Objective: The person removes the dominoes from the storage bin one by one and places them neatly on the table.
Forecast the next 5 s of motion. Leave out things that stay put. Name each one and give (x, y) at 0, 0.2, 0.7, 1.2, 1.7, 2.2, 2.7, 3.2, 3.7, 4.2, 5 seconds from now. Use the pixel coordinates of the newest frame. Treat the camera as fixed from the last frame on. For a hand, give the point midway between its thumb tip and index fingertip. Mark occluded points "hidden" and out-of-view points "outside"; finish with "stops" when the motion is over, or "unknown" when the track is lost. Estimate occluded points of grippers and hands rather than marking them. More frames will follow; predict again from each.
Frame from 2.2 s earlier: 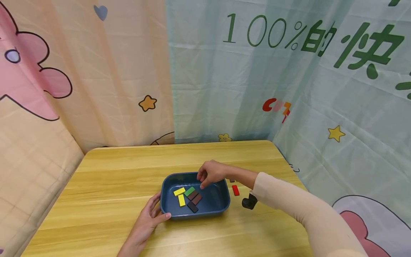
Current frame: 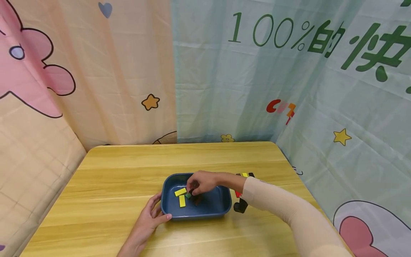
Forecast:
black domino: (193, 189) (196, 186) (208, 177) (231, 177) (245, 188) (246, 192) stops
right hand: (189, 195) (192, 189) (205, 180) (226, 173) (241, 185) (242, 190) (242, 185) (230, 177) (210, 178) (200, 183) (195, 202)

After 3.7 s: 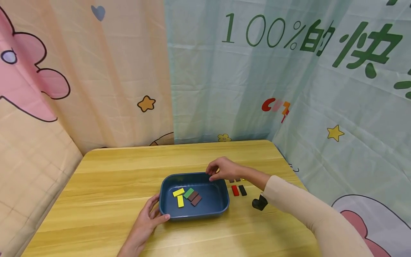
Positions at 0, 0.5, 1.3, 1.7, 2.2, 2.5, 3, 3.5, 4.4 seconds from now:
brown domino: (196, 201) (196, 201) (194, 201) (195, 201) (193, 191) (195, 182) (209, 174) (224, 173) (245, 175)
right hand: (207, 178) (197, 182) (193, 202) (195, 206) (191, 197) (191, 188) (205, 180) (221, 178) (242, 179)

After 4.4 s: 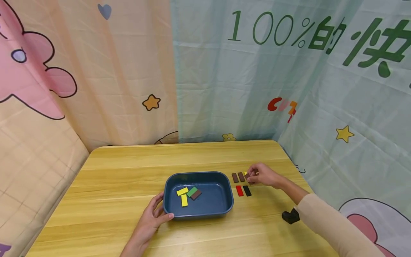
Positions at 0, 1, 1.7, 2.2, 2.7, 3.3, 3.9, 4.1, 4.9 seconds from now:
brown domino: (250, 176) (254, 189) stops
right hand: (247, 179) (254, 190) (255, 190) (252, 182) (239, 179) (218, 180) (201, 186) (197, 187) (190, 198)

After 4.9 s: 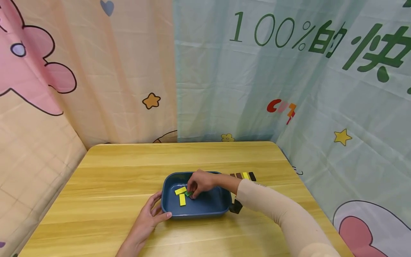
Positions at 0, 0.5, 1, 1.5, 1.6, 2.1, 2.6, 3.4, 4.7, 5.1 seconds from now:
brown domino: (193, 196) (192, 196) (191, 195) (191, 191) (191, 191) (190, 188) (188, 186) (196, 179) (217, 175) (222, 175)
right hand: (189, 197) (191, 200) (189, 200) (189, 195) (190, 195) (189, 190) (187, 186) (194, 179) (215, 174) (221, 174)

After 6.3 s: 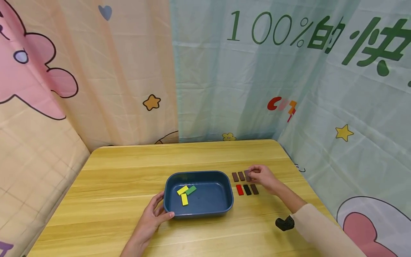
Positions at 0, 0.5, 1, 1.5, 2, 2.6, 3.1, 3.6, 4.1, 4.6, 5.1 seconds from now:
brown domino: (248, 176) (259, 179) (263, 188) stops
right hand: (248, 175) (259, 178) (263, 187) (262, 188) (263, 188) (258, 183) (247, 181) (241, 179) (234, 177) (226, 177) (217, 174)

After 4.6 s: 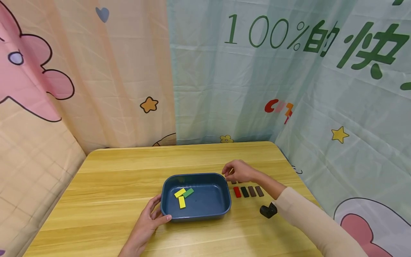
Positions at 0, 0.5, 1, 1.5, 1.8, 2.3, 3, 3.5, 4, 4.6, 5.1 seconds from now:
green domino: (188, 193) (188, 193) (188, 193) (188, 193) (188, 193) (185, 195) (187, 195) (187, 195) (187, 190) (196, 182) (208, 179)
right hand: (223, 179) (214, 176) (203, 178) (188, 186) (184, 191) (182, 197) (184, 198) (183, 196) (182, 190) (192, 180) (205, 176)

